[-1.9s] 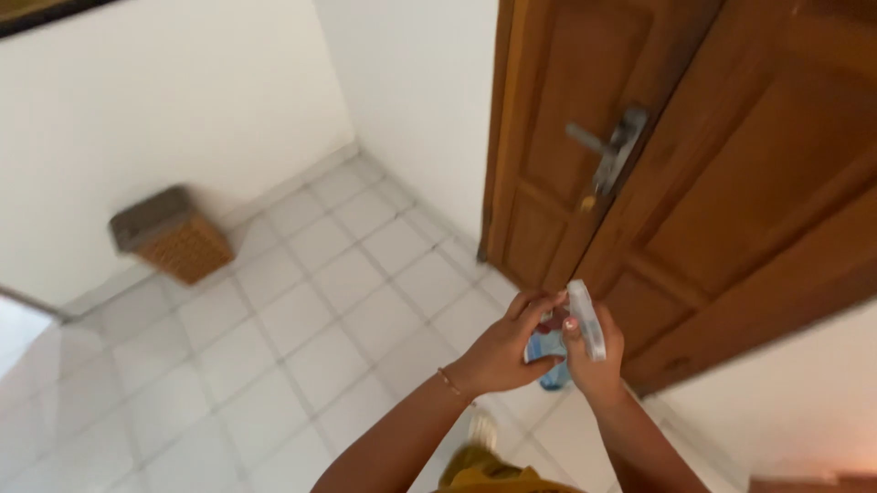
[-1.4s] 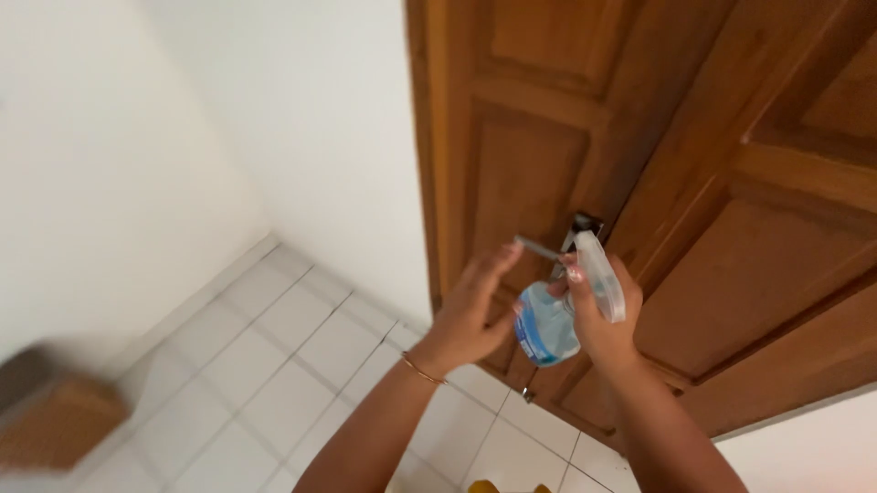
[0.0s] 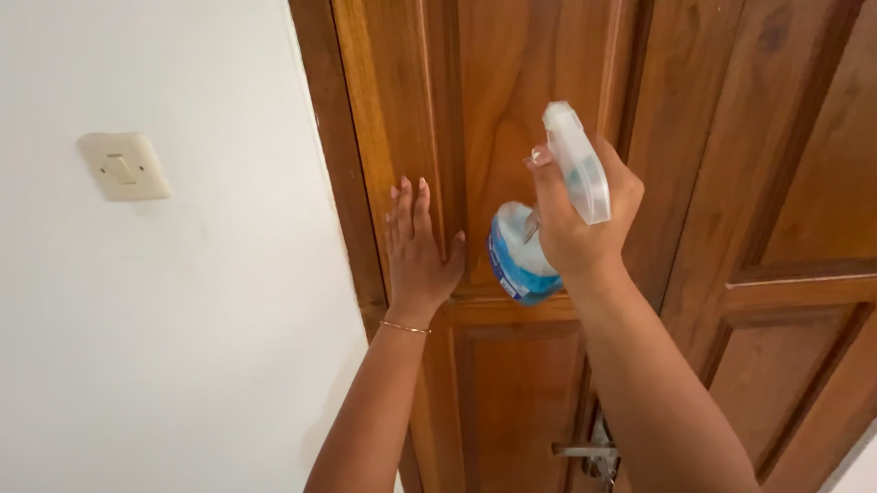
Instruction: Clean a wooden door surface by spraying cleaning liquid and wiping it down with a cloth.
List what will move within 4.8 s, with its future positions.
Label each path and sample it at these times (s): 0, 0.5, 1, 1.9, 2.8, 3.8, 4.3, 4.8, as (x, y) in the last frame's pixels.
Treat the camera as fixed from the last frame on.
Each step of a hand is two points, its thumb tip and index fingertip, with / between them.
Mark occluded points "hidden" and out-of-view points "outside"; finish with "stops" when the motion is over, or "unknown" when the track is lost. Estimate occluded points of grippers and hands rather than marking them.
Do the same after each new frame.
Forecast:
clear spray bottle with blue liquid: (540, 226) (523, 225) (663, 239) outside (695, 380) outside outside (585, 469)
left hand: (458, 234)/(421, 181) (458, 235)/(419, 181) (497, 241)/(466, 178) (712, 279)/(707, 206) (528, 380)/(475, 337) (642, 390)/(610, 324) (638, 436)/(591, 373) outside/(504, 419)
right hand: (542, 148)/(543, 143) (511, 140)/(511, 140) (708, 139)/(701, 138) outside (687, 320)/(679, 304) outside outside (575, 415)/(577, 408)

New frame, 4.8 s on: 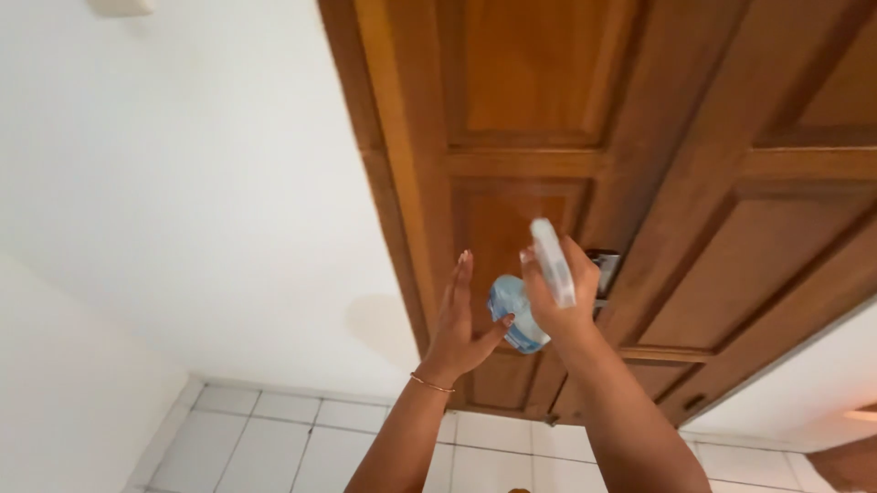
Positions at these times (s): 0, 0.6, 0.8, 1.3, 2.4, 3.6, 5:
clear spray bottle with blue liquid: (528, 299) (573, 330) (641, 354) (825, 376) (707, 361) (461, 406) (616, 468)
left hand: (511, 318)/(468, 256) (514, 324)/(481, 264) (546, 324)/(522, 266) (655, 332)/(635, 272) (615, 341)/(583, 296) (424, 357)/(404, 305) (500, 374)/(491, 314)
right hand: (529, 255)/(533, 250) (596, 289)/(600, 281) (670, 310)/(678, 298) outside (717, 323)/(715, 316) (467, 357)/(469, 349) (665, 426)/(678, 412)

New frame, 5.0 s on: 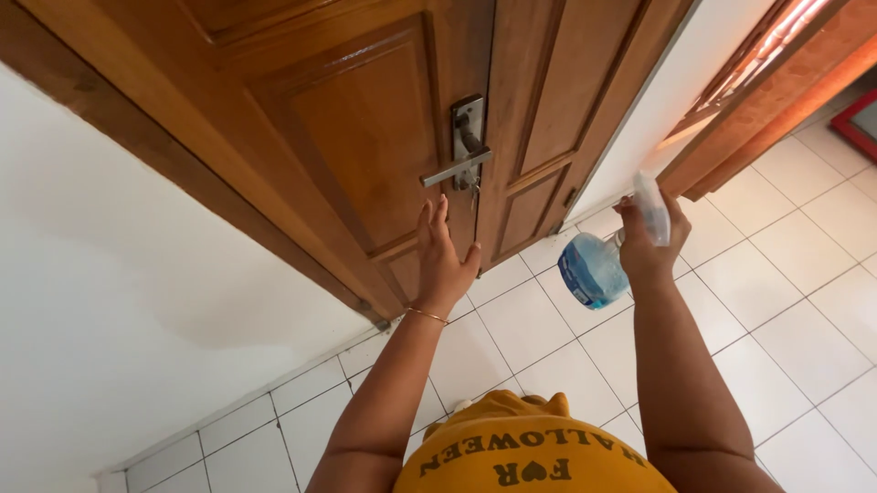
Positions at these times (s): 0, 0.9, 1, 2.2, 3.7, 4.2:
clear spray bottle with blue liquid: (606, 257) (514, 290) (500, 295) (650, 263) (818, 180) outside
left hand: (477, 245)/(441, 196) (421, 266)/(378, 226) (413, 266)/(367, 229) (634, 240)/(630, 185) outside outside
right hand: (629, 202)/(632, 186) (491, 258)/(493, 244) (466, 264)/(468, 250) (709, 200)/(706, 198) outside outside

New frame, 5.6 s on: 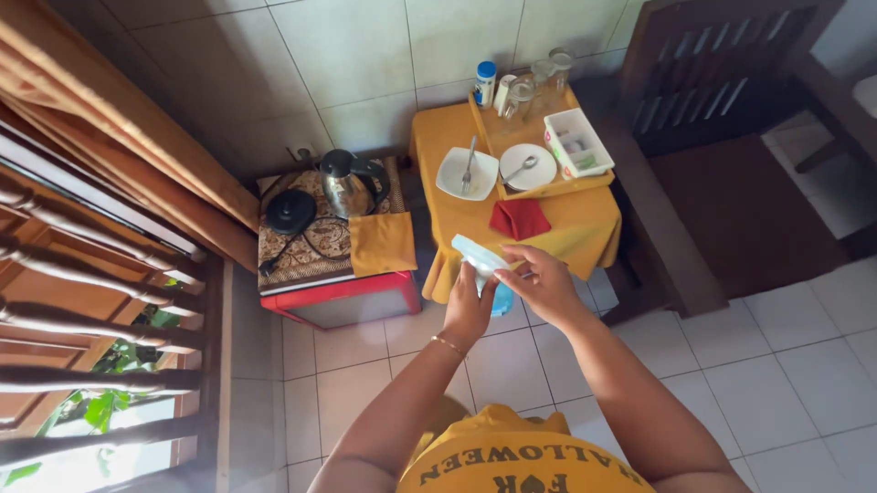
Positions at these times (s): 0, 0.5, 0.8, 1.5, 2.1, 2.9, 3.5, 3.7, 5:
clear spray bottle with blue liquid: (491, 277) (483, 195) (486, 201) (513, 210) (513, 210) (513, 210) (513, 210) (513, 210) hidden
red cloth: (519, 218) (519, 218) (519, 218) (519, 218) (568, 239) (581, 176) (457, 178) (413, 197) outside
left hand: (496, 278)/(480, 266) (496, 213)/(483, 210) (497, 221)/(485, 222) (543, 264)/(534, 253) (571, 269)/(557, 259) (553, 200)/(545, 188) (443, 232)/(426, 221) (411, 249)/(395, 244) outside
right hand: (500, 271)/(502, 248) (496, 205)/(502, 196) (499, 221)/(500, 215) (556, 218)/(555, 216) (584, 261)/(581, 248) (580, 185)/(570, 178) (472, 146)/(454, 115) (421, 156)/(397, 136) outside

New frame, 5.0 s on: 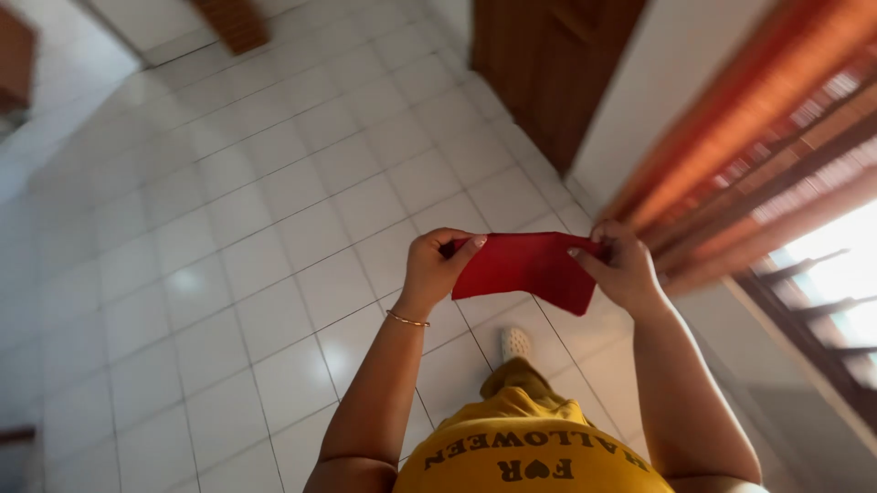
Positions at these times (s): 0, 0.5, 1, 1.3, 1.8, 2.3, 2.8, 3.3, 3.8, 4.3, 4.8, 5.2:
red cloth: (528, 267) (435, 200) (409, 82) (370, 33) outside outside outside outside outside outside outside outside
left hand: (482, 240)/(478, 243) (410, 178)/(407, 175) (402, 127)/(413, 86) (368, 62)/(364, 43) outside outside outside outside outside outside outside outside
right hand: (576, 252)/(595, 249) (453, 193)/(462, 178) (411, 52)/(405, 30) (383, 20)/(366, 5) outside outside outside outside outside outside outside outside

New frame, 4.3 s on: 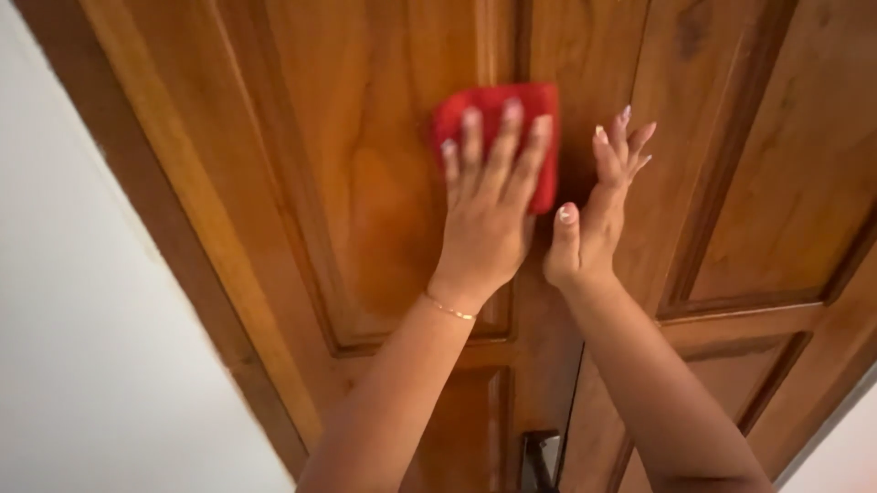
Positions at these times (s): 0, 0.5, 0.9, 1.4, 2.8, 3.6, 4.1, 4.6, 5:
red cloth: (499, 145) (530, 2) (541, 80) (540, 75) outside outside outside outside outside
left hand: (529, 186)/(540, 120) (562, 65)/outside (549, 128)/(594, 56) (571, 140)/(574, 68) (470, 35)/outside (470, 35)/outside (466, 30)/outside (454, 23)/outside (450, 21)/outside
right hand: (566, 203)/(602, 131) (605, 106)/(624, 33) (607, 77)/outside (527, 121)/(555, 27) (490, 14)/outside (479, 50)/outside outside outside outside

